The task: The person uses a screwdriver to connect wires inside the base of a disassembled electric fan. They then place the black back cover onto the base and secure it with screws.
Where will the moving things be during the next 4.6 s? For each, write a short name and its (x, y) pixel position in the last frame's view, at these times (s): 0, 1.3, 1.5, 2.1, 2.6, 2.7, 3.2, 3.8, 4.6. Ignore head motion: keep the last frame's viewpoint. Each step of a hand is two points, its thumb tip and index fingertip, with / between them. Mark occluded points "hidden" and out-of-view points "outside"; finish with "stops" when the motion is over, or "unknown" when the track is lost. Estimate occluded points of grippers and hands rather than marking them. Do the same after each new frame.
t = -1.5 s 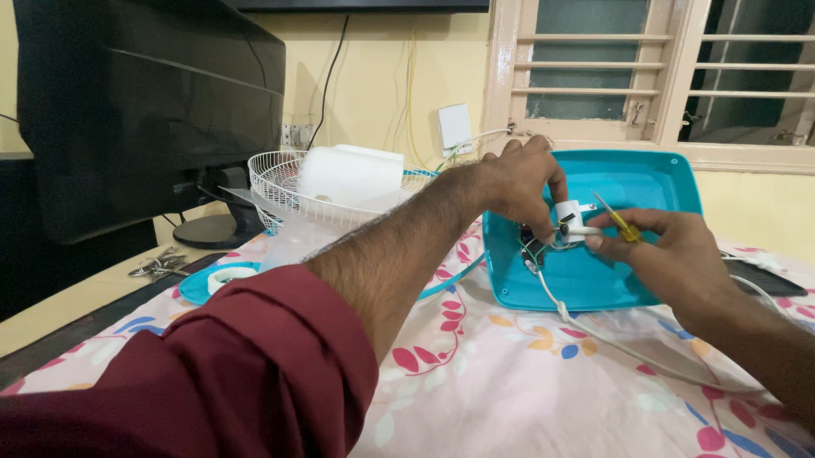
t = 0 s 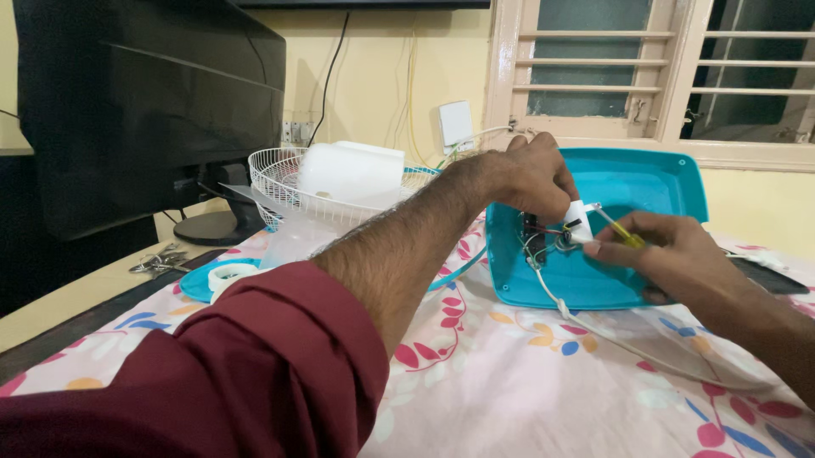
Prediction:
yellow-handled screwdriver: (624, 234) (657, 196) (631, 199) (623, 212) (609, 206) (611, 206) (663, 250) (626, 233) (620, 226)
left hand: (542, 219)/(572, 207) (561, 204)/(590, 189) (586, 211)/(589, 198) (581, 212)/(589, 205) (581, 217)/(589, 203) (578, 215)/(590, 202) (579, 218)/(583, 201) (557, 245)/(574, 204) (551, 259)/(573, 195)
right hand: (592, 250)/(603, 255) (647, 204)/(651, 210) (636, 218)/(639, 208) (634, 221)/(651, 225) (622, 210)/(645, 211) (626, 210)/(648, 222) (632, 226)/(645, 247) (598, 249)/(605, 250) (611, 244)/(601, 241)

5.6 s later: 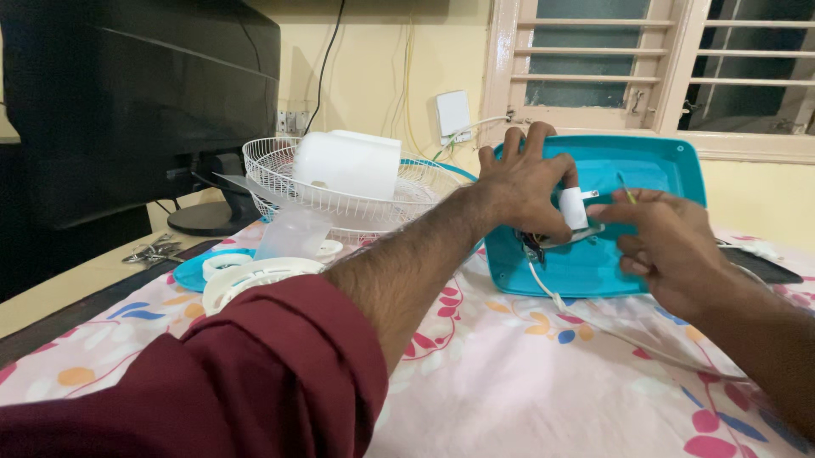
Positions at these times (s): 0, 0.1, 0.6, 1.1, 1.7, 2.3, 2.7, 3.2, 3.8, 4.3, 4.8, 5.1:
yellow-handled screwdriver: (630, 197) (628, 188) (623, 196) (617, 204) (619, 179) (616, 199) (612, 197) (604, 198) (618, 201) (608, 204) (607, 197) (602, 196)
left hand: (549, 244)/(566, 189) (552, 243)/(564, 181) (569, 239)/(558, 189) (585, 229)/(565, 181) (572, 230)/(582, 174) (589, 222)/(579, 190) (589, 221)/(587, 191) (583, 220)/(587, 194) (565, 216)/(587, 194) stops
right hand: (593, 215)/(610, 200) (614, 199)/(616, 200) (600, 212)/(598, 194) (591, 221)/(599, 194) (623, 191)/(620, 198) (631, 209)/(647, 216) (623, 205)/(639, 225) (618, 204)/(638, 212) (626, 203)/(624, 210) (625, 211)/(617, 212) (619, 198)/(632, 199) (649, 191)/(679, 212)

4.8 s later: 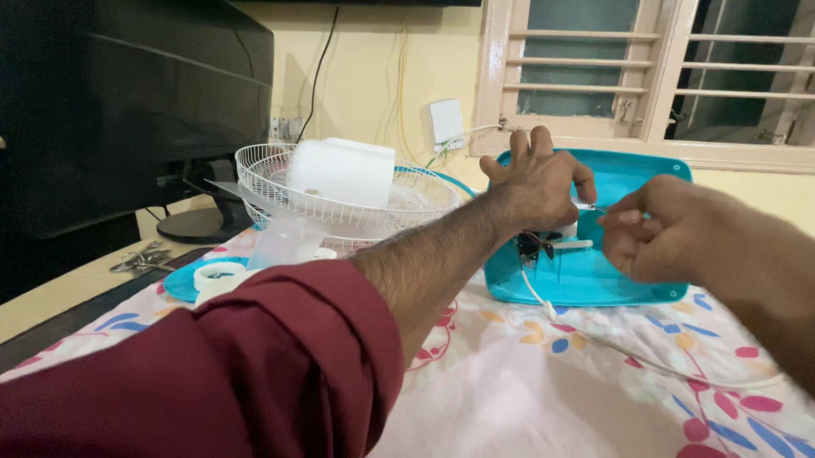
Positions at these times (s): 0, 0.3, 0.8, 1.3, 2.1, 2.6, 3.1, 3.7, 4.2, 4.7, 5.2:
yellow-handled screwdriver: (604, 210) (599, 209) (678, 261) (612, 205) (745, 233) (746, 302) (757, 209) (747, 221) (761, 222) (749, 223) (750, 233)
white power cord: (613, 347) (613, 347) (613, 347) (613, 347) (613, 347) (620, 342) (654, 226) (656, 237) (656, 239) (652, 241) (648, 245)
left hand: (564, 226)/(590, 206) (562, 227)/(589, 206) (540, 227)/(566, 196) (526, 165)/(554, 150) (497, 246)/(495, 247) (475, 229)/(461, 236) (474, 232)/(460, 239) (503, 246)/(469, 234) (542, 260)/(456, 218) (539, 261)/(460, 222) (538, 266)/(465, 226)
right hand: (616, 211)/(628, 212) (644, 204)/(674, 226) (638, 218)/(646, 241) (593, 220)/(593, 212) (691, 250)/(710, 259) (694, 312)/(720, 317) (710, 248)/(732, 252) (698, 248)/(722, 253) (710, 253)/(733, 248) (676, 253)/(717, 238) (681, 244)/(717, 253)

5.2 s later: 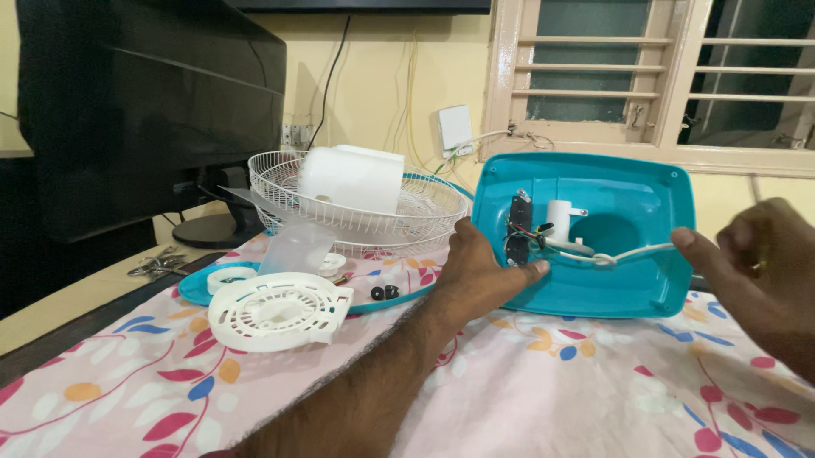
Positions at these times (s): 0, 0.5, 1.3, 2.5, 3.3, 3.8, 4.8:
yellow-handled screwdriver: (760, 235) (614, 324) stops
teal fan base: (583, 235) (586, 231) (584, 230) (588, 235) (588, 235) (476, 237) (579, 211)
black vented base cover: (700, 284) (700, 284) (724, 270) (712, 155) (603, 203) (587, 234) (580, 229)
left hand: (544, 270)/(470, 229) (536, 273)/(464, 224) (533, 270)/(463, 222) (521, 226)/(460, 186) (461, 184)/(463, 183) (507, 228)/(475, 211) (502, 227)/(470, 226)
right hand: (689, 247)/(727, 256) (616, 287)/(620, 280) (695, 225)/(712, 229) (731, 152)/(728, 154) (714, 124)/(714, 141) (717, 190)/(726, 195) (670, 242)/(680, 227)

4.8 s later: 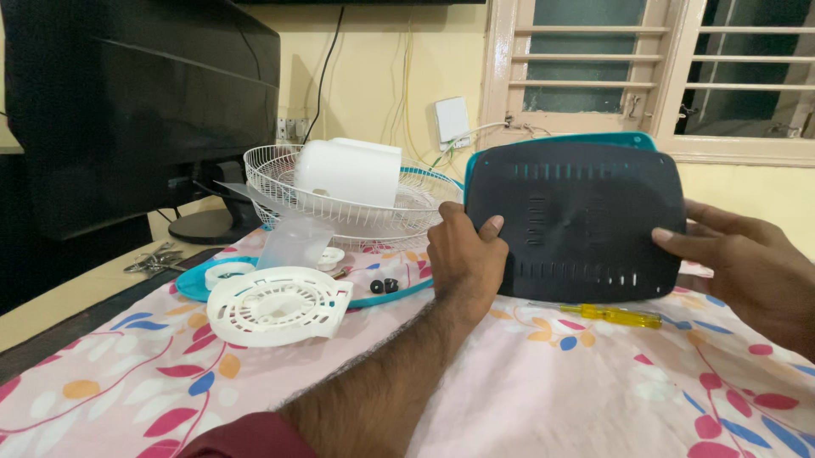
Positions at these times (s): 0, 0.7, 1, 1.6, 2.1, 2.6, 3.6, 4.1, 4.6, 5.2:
teal fan base: (573, 204) (576, 208) (579, 219) (578, 220) (577, 218) (577, 215) (584, 222) (585, 222) (590, 220) (593, 221)
black vented base cover: (574, 221) (575, 221) (583, 219) (582, 221) (580, 218) (579, 217) (584, 224) (589, 221) (595, 226) (597, 223)
left hand: (497, 220)/(465, 221) (468, 213)/(462, 216) (475, 215)/(472, 219) (482, 212)/(472, 215) (491, 212)/(465, 212) (486, 211)/(462, 209) (494, 201)/(476, 202) (501, 201)/(476, 200) (507, 206)/(480, 204) (511, 207)/(483, 203)
right hand: (664, 233)/(673, 218) (677, 225)/(687, 237) (683, 221)/(690, 227) (676, 218)/(696, 231) (671, 211)/(675, 227) (674, 205)/(679, 208) (680, 235)/(686, 234) (679, 224)/(682, 221) (687, 218)/(687, 216) (695, 207)/(706, 199)

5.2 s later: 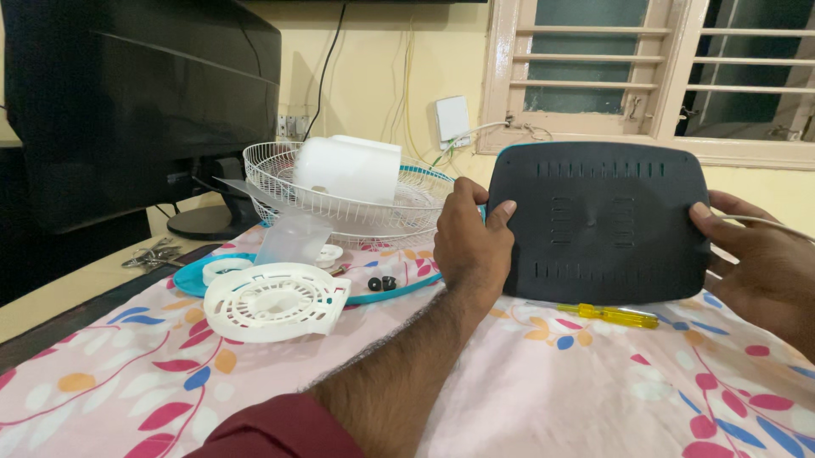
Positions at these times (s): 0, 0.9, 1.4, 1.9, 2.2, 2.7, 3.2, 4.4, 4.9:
black vented base cover: (597, 221) (602, 218) (608, 220) (602, 210) (595, 207) (588, 209) (581, 192) (602, 215) (603, 217)
left hand: (512, 205)/(483, 201) (518, 192)/(495, 206) (543, 229)/(522, 206) (529, 239)/(513, 202) (523, 236)/(508, 206) (513, 236)/(498, 209) (505, 214)/(505, 212) (539, 227)/(509, 234) (539, 228)/(497, 238)
right hand: (696, 207)/(707, 199) (702, 200)/(690, 199) (716, 200)/(698, 208) (678, 217)/(669, 210) (684, 229)/(677, 225) (681, 241)/(676, 229) (698, 197)/(669, 210) (694, 212)/(696, 246) (676, 208)/(699, 248)

